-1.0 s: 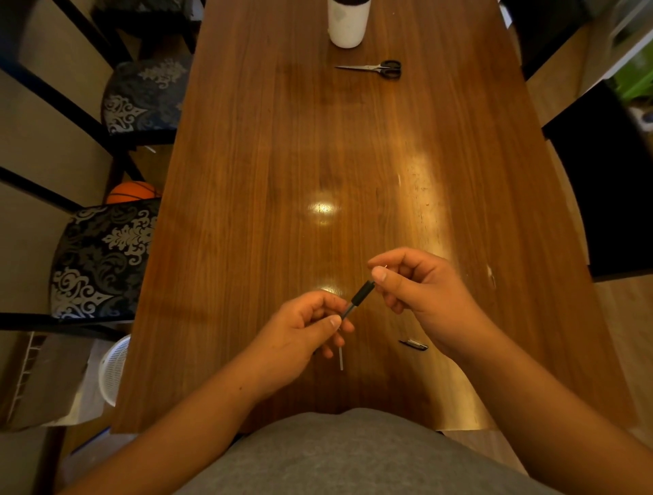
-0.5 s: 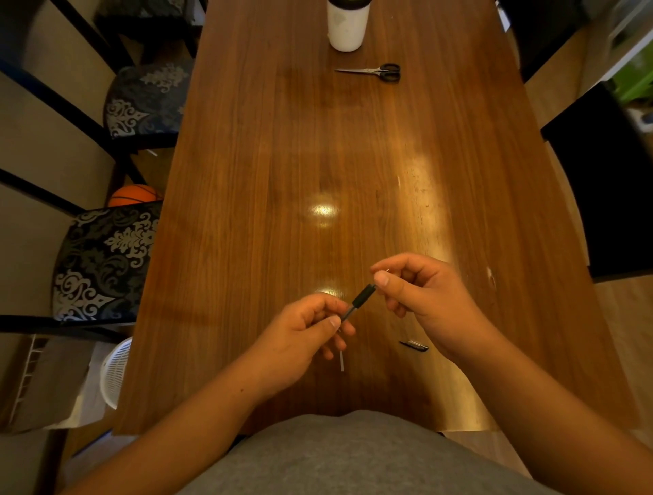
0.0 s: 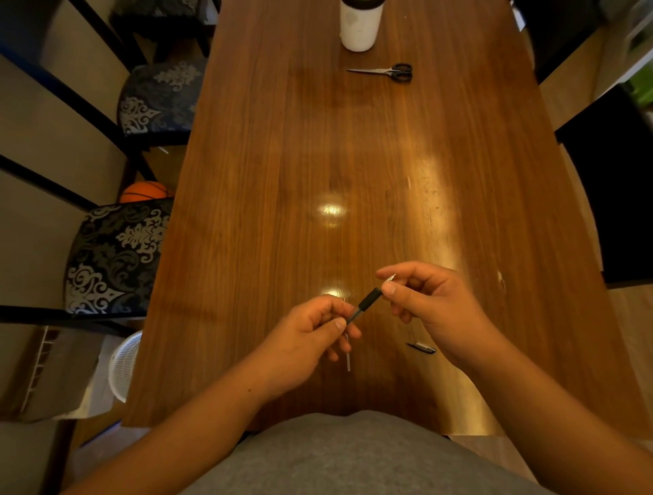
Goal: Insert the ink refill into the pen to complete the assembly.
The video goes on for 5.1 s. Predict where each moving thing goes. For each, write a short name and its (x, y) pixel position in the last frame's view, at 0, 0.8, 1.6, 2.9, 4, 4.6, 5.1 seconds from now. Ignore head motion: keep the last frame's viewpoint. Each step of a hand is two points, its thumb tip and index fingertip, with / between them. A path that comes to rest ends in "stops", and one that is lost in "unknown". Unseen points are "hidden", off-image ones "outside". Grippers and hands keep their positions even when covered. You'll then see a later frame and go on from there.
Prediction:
clear pen with black grip: (355, 314) (356, 318) (340, 319) (351, 318) (359, 314) (352, 324) (307, 334)
pen cap with black clip: (421, 348) (421, 348) (421, 348) (405, 291) (391, 272) (373, 291) (319, 306)
left hand: (341, 320)/(360, 317) (344, 323)/(361, 319) (333, 329)/(340, 320) (343, 325)/(355, 317) (355, 318)/(367, 320) (350, 333)/(353, 328) (305, 345)/(305, 344)
right hand: (384, 288)/(375, 276) (384, 288)/(374, 287) (408, 309)/(411, 299) (410, 293)/(400, 284) (393, 269)/(390, 254) (374, 289)/(373, 271) (403, 355)/(415, 317)

